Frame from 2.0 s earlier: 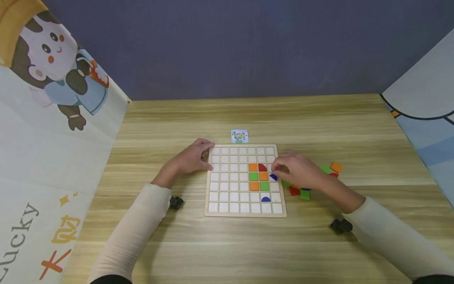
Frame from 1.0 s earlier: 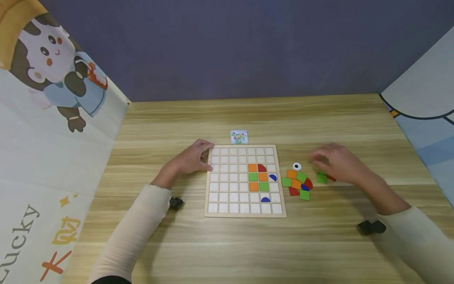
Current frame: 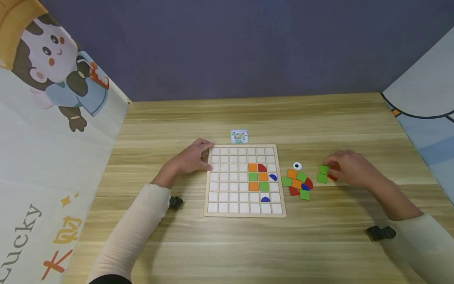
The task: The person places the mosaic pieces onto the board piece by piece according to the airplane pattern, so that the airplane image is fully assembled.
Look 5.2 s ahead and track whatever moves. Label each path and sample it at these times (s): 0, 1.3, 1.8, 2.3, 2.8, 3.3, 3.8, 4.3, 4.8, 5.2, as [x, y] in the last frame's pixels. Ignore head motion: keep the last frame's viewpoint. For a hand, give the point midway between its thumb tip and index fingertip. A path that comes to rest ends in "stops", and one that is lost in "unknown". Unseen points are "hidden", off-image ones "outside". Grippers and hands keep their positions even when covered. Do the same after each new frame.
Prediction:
green square tile: [323, 170] [312, 161] [292, 158] [276, 158] [261, 163] [246, 168] [243, 167] [244, 171] stops
right hand: [330, 169] [318, 161] [298, 157] [281, 157] [264, 163] [250, 168] [247, 168] [250, 164] [260, 162] [274, 157]

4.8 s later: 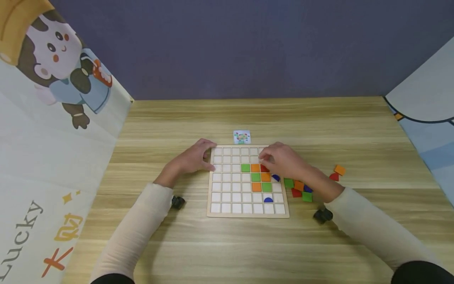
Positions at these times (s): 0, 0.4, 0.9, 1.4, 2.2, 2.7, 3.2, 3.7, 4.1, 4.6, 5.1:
orange square tile: [295, 178] [295, 178] [295, 178] [295, 178] [299, 182] [298, 181] [297, 180] [294, 176] [281, 172] [259, 176] [246, 174]
right hand: [263, 162] [277, 158] [288, 171] [298, 178] [300, 183] [300, 182] [300, 181] [297, 178] [284, 175] [262, 179] [250, 177]

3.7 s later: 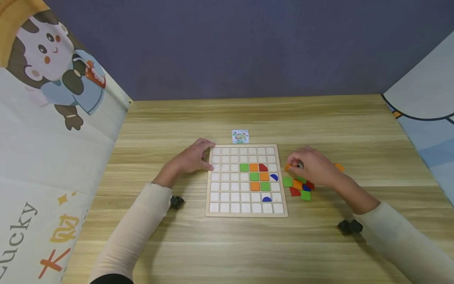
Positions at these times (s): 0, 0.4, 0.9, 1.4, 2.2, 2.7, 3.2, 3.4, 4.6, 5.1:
orange square tile: [288, 168] [276, 165] [255, 170] [243, 169] stops
right hand: [291, 170] [279, 168] [257, 173] [246, 172] [244, 172] [249, 169] [258, 165] [263, 165] [288, 171] [288, 179]

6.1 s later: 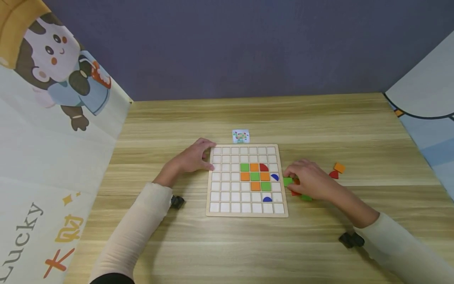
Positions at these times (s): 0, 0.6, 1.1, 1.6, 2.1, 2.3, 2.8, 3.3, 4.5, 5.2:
green square tile: [288, 181] [289, 177] [277, 173] [264, 174] [254, 180] [250, 182] [245, 185] stops
right hand: [290, 185] [293, 178] [281, 174] [267, 175] [255, 181] [251, 183] [247, 185] [247, 186] [257, 180] [273, 179]

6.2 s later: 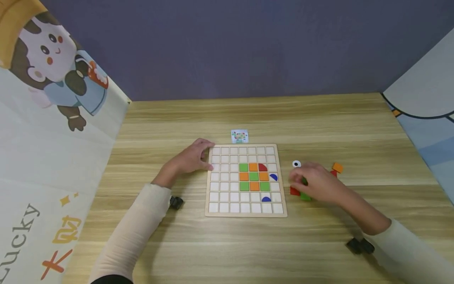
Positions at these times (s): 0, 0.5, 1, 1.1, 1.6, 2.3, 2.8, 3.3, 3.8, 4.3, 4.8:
red quarter-circle tile: [294, 191] [294, 190] [294, 189] [294, 188] [294, 187] [293, 185] [284, 175] [271, 170] [254, 168] [242, 167] [235, 167]
right hand: [294, 186] [296, 194] [296, 193] [296, 193] [296, 191] [294, 188] [285, 177] [269, 169] [252, 168] [239, 166] [232, 167]

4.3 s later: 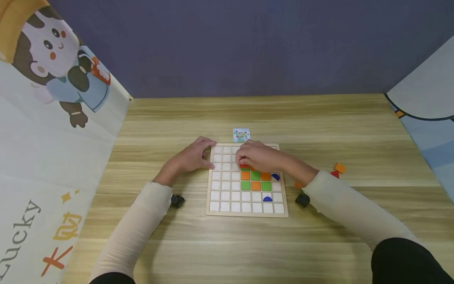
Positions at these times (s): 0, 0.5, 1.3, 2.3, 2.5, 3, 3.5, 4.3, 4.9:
right hand: [241, 165] [234, 166] [234, 169] [254, 161] [264, 160] [285, 163] [301, 178] [304, 182] [306, 180]

